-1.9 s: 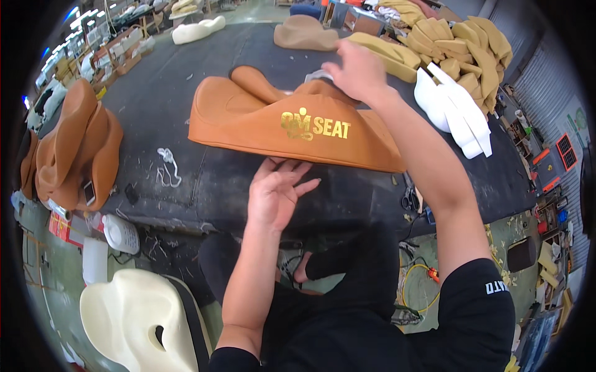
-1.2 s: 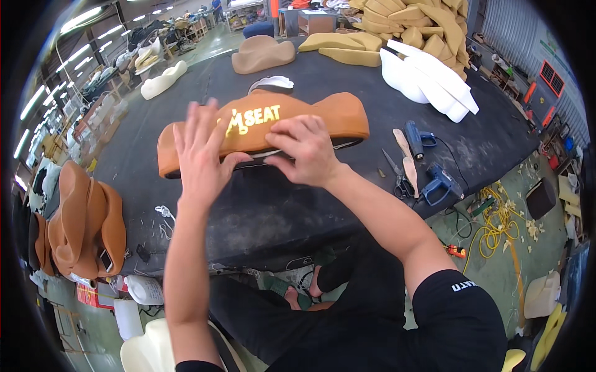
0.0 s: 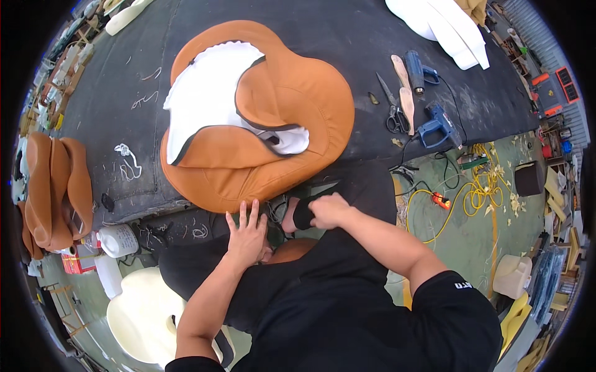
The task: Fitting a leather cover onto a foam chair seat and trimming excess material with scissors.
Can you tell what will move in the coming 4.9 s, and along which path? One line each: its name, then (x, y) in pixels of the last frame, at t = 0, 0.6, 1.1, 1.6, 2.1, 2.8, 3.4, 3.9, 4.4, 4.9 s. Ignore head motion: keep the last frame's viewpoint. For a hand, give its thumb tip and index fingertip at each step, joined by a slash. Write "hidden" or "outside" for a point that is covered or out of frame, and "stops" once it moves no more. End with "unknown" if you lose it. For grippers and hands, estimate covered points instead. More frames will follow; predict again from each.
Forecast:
foam seat in orange leather cover: (256, 121) (262, 113) (267, 110) (262, 118) (244, 119) (185, 140) (156, 169) (154, 156) (228, 155) (237, 163)
left hand: (263, 243)/(261, 217) (266, 215)/(251, 177) (249, 212)/(239, 186) (183, 202)/(198, 200) (163, 227)/(179, 213) (152, 264)/(168, 226) (178, 219)/(167, 193) (190, 209)/(174, 186) (285, 213)/(279, 200) (197, 239)/(203, 217)
right hand: (317, 224)/(319, 213) (358, 113)/(360, 109) (352, 78)/(335, 79) (345, 89)/(334, 97) (324, 78)/(308, 80) (273, 87)/(249, 88) (235, 149)/(209, 134) (244, 142)/(218, 118) (345, 131)/(320, 123) (350, 168)/(337, 169)

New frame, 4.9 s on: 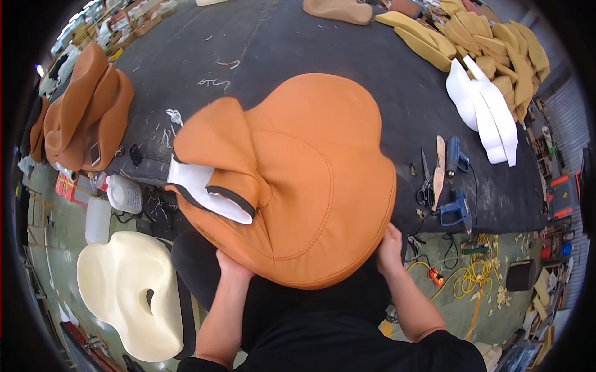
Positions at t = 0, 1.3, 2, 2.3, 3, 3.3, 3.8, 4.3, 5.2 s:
foam seat in orange leather cover: (293, 181) (275, 172) (278, 135) (270, 171) (363, 143) (426, 154) (433, 162) (418, 120) (414, 111)
left hand: (224, 232)/(238, 215) (227, 204)/(241, 192) (244, 158)/(230, 147) (256, 231)/(230, 211) (302, 207)/(293, 176) (300, 179)/(313, 159) (258, 126)/(277, 136) outside (328, 17)/(321, 27)
right hand: (383, 222)/(372, 219) (283, 20)/(281, 15) (216, 215)/(209, 207) (215, 187)/(213, 173) (403, 54)/(422, 51) (515, 107)/(520, 97) (539, 123)/(540, 130) (515, 89)/(510, 110) (521, 91)/(513, 90)

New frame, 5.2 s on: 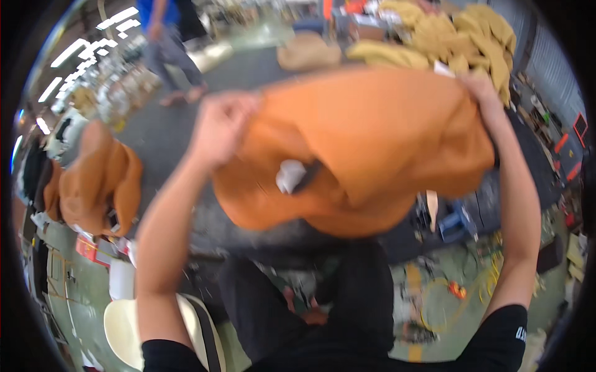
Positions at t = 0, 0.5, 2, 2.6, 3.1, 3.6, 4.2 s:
foam seat in orange leather cover: (354, 153) (317, 98) (313, 88) (310, 92) (312, 99) (320, 100) (316, 83)
left hand: (256, 102)/(257, 108) (268, 37)/(264, 46) (290, 27)/(293, 33) (303, 21)/(311, 24) (315, 32)/(317, 38) (322, 34)/(322, 39) (318, 33)/(309, 44)
right hand: (463, 82)/(458, 85) (408, 40)/(404, 45) (388, 33)/(386, 44) (404, 44)/(407, 53) (395, 44)/(399, 55) (408, 55)/(414, 62) (399, 57)/(405, 69)

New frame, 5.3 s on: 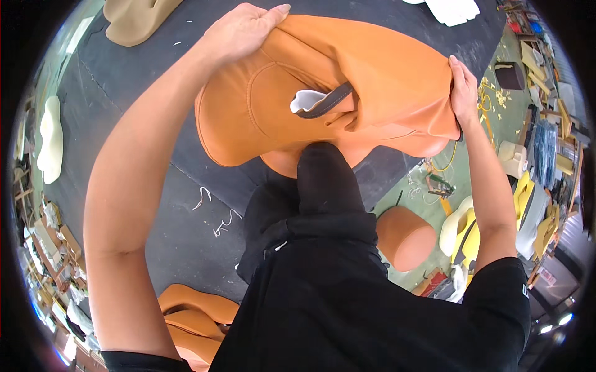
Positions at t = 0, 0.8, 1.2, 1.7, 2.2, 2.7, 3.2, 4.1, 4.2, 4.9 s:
foam seat in orange leather cover: (331, 98) (325, 97) (326, 90) (330, 84) (327, 92) (327, 90) (321, 89) (326, 92) (327, 91) (332, 92)
left hand: (288, 7)/(268, 32) (274, 12)/(262, 40) (282, 5)/(269, 35) (276, 9)/(262, 28) (269, 7)/(259, 24) (271, 3)/(266, 18) (263, 5)/(255, 21) outside/(263, 20) outside/(265, 19) outside/(278, 16)
right hand: (453, 59)/(445, 62) (441, 56)/(438, 66) (448, 56)/(447, 70) (448, 53)/(442, 47) (445, 47)/(440, 56) (448, 46)/(443, 54) (442, 41)/(436, 47) (449, 53)/(446, 53) (451, 54)/(447, 54) (451, 54)/(444, 58)

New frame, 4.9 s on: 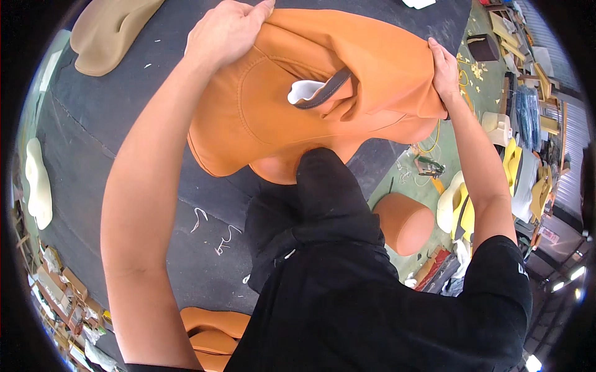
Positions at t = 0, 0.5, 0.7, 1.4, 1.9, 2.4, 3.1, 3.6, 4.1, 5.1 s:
left hand: (270, 1)/(254, 23) (270, 4)/(260, 33) (282, 6)/(271, 34) outside/(264, 11) outside/(265, 11) outside/(258, 17) outside/(259, 12) outside/(244, 22) outside/(250, 22) outside/(241, 27)
right hand: (430, 40)/(423, 44) (423, 45)/(419, 48) (426, 47)/(421, 53) (426, 35)/(421, 36) (441, 46)/(436, 42) (432, 41)/(427, 36) (433, 40)/(428, 37) (431, 36)/(427, 37) (427, 36)/(422, 36) (432, 39)/(424, 43)

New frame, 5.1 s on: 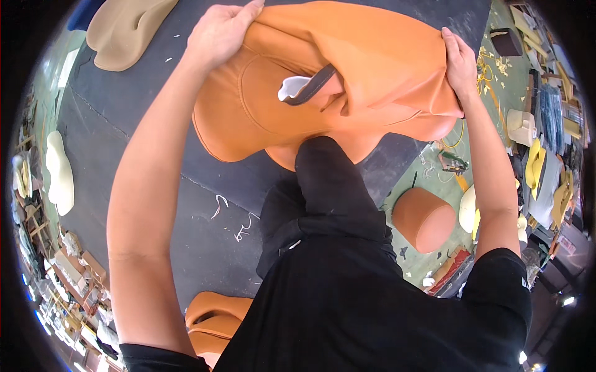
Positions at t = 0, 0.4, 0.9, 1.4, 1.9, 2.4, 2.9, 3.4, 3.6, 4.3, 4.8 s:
foam seat in orange leather cover: (326, 86) (318, 77) (325, 83) (312, 80) (318, 79) (327, 82) (324, 84) (329, 90) (326, 86) (333, 87) (334, 88)
left hand: outside/(249, 26) outside/(248, 21) (257, 5)/(254, 19) (245, 2)/(244, 28) (250, 3)/(248, 20) (266, 0)/(255, 18) (260, 1)/(251, 28) (268, 9)/(255, 25) (267, 3)/(262, 18) outside/(267, 15) outside/(269, 14)
right hand: (446, 30)/(440, 34) (434, 20)/(433, 25) (440, 26)/(436, 33) (430, 15)/(427, 17) (429, 17)/(427, 22) (446, 26)/(441, 31) (446, 27)/(443, 29) (449, 36)/(444, 40) (447, 29)/(442, 34) (453, 37)/(447, 40) (458, 42)/(452, 41)

